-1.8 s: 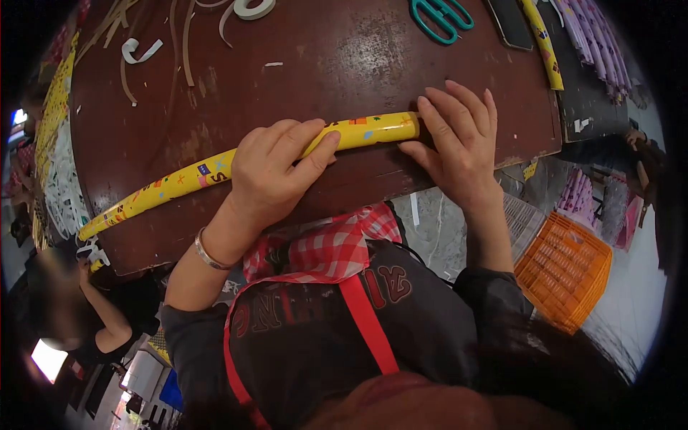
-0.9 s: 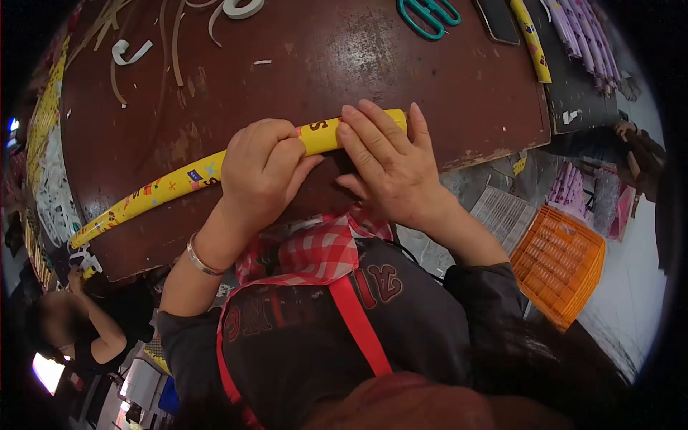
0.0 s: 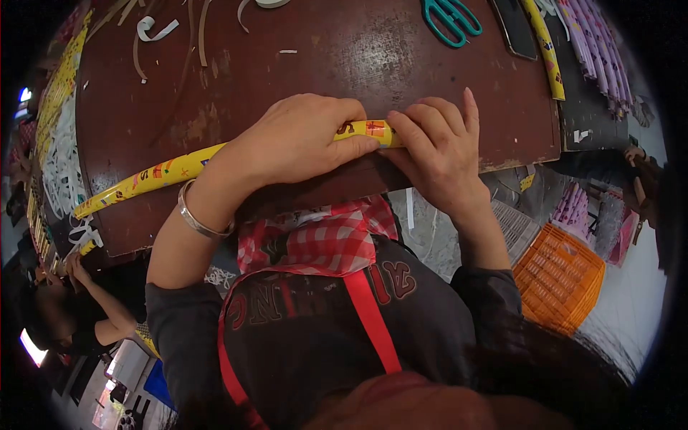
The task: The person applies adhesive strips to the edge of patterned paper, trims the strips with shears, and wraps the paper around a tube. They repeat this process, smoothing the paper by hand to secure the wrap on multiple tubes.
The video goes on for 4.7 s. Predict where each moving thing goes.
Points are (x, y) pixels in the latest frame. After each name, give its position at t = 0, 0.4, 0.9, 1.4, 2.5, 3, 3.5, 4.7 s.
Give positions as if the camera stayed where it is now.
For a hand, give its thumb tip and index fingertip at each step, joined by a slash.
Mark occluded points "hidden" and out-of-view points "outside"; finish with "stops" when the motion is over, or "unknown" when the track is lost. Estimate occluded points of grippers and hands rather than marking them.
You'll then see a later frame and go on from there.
yellow patterned paper-wrapped tube: (213, 160) (213, 159) (210, 160) (212, 163) (224, 153) (236, 151) (234, 152) (261, 147)
left hand: (373, 143)/(353, 127) (354, 147)/(353, 127) (361, 153)/(347, 131) (344, 163)/(340, 134) (318, 153)/(314, 120) (317, 151)/(314, 118) (317, 153)/(314, 119) (312, 150)/(312, 118)
right hand: (390, 149)/(391, 115) (389, 151)/(390, 118) (387, 154)/(389, 117) (385, 160)/(386, 121) (375, 163)/(384, 105) (429, 155)/(449, 110) (390, 166)/(386, 121) (352, 162)/(367, 100)

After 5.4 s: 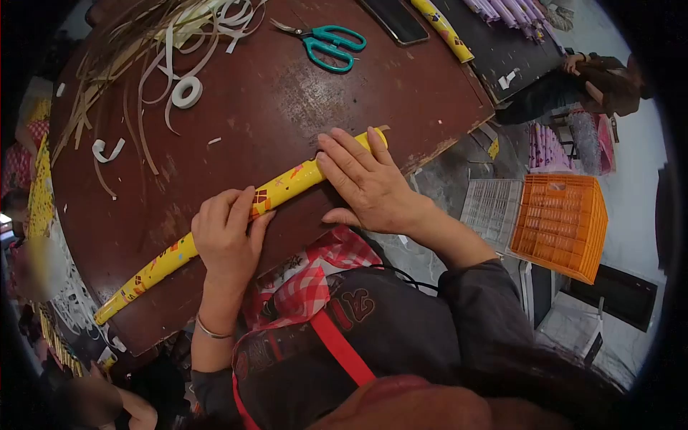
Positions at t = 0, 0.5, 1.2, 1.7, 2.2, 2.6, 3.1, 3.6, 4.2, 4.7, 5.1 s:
yellow patterned paper-wrapped tube: (209, 233) (200, 240) (192, 244) (184, 248) (184, 249) (175, 254) (168, 257) (165, 261) (167, 263) (174, 251) (181, 245)
left hand: (265, 214)/(251, 189) (266, 216)/(251, 189) (253, 251)/(255, 220) (282, 220)/(254, 175) (215, 273)/(168, 251) (141, 294)/(114, 289) (107, 313)/(94, 310) (131, 303)/(105, 296) (146, 299)/(123, 289) (169, 273)/(153, 257) (169, 267)/(156, 255)
right hand: (325, 221)/(320, 158) (304, 219)/(291, 180) (295, 198)/(278, 174) (293, 196)/(275, 173) (293, 196)/(275, 171) (297, 194)/(279, 169) (297, 191)/(279, 168) (299, 189)/(280, 165) (295, 182)/(271, 153) (241, 208)/(221, 189) (237, 210)/(216, 194)

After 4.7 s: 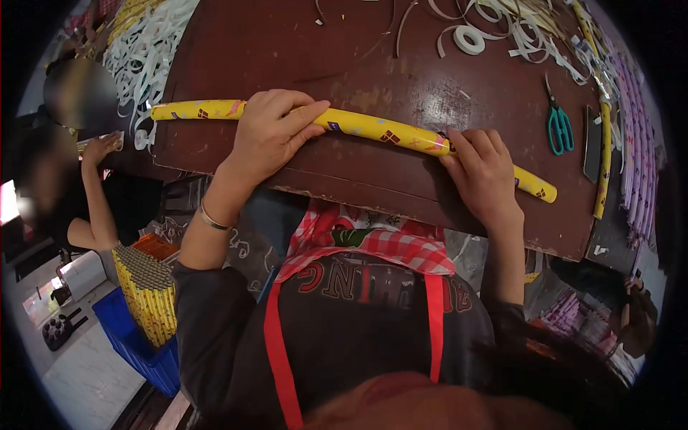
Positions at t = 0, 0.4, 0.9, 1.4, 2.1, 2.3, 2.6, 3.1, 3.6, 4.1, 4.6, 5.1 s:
yellow patterned paper-wrapped tube: (353, 123) (369, 126) (370, 132) (430, 129) (437, 135) (438, 137) (436, 139) (439, 132) (431, 135) (419, 131) (395, 134) (399, 137)
left hand: (318, 131)/(324, 104) (331, 128)/(331, 106) (334, 135)/(336, 100) (363, 124)/(360, 89) (361, 150)/(364, 111) (360, 154)/(362, 115) (360, 152)/(362, 114) (356, 141)/(360, 99) (351, 152)/(347, 106) (333, 148)/(323, 106) (325, 146)/(331, 107) (327, 147)/(331, 106)
right hand: (445, 158)/(452, 132) (442, 156)/(446, 131) (431, 163)/(439, 138) (404, 145)/(422, 119) (406, 160)/(433, 139) (405, 162)/(433, 140) (409, 161)/(435, 141) (469, 145)/(481, 138) (531, 159)/(543, 142) (564, 164)/(574, 144) (539, 124)/(552, 105) (489, 130)/(503, 106)

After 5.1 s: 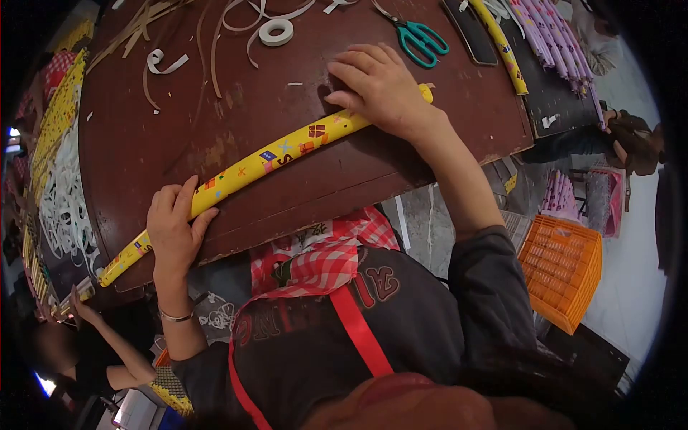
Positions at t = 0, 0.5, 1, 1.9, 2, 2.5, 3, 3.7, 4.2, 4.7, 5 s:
yellow patterned paper-wrapped tube: (254, 166) (247, 173) (245, 175) (241, 173) (242, 173) (246, 171) (246, 169) (249, 168) (254, 165) (209, 185) (182, 187)
left hand: (213, 210)/(193, 177) (197, 213)/(180, 177) (230, 198)/(215, 159) (311, 166)/(327, 149) (311, 166)/(327, 149) (325, 166)/(338, 140) (328, 162)/(350, 143) (345, 155)/(363, 138) (349, 156)/(363, 136) (351, 158)/(366, 135) (339, 165)/(339, 123)
right hand: (334, 98)/(331, 67) (294, 199)/(274, 145) (386, 151)/(382, 122) (383, 149)/(374, 139) (386, 151)/(378, 141) (383, 153)/(373, 143) (387, 153)/(373, 138) (389, 150)/(383, 136) (384, 151)/(383, 133) (382, 143)/(381, 126) (387, 141)/(381, 122)

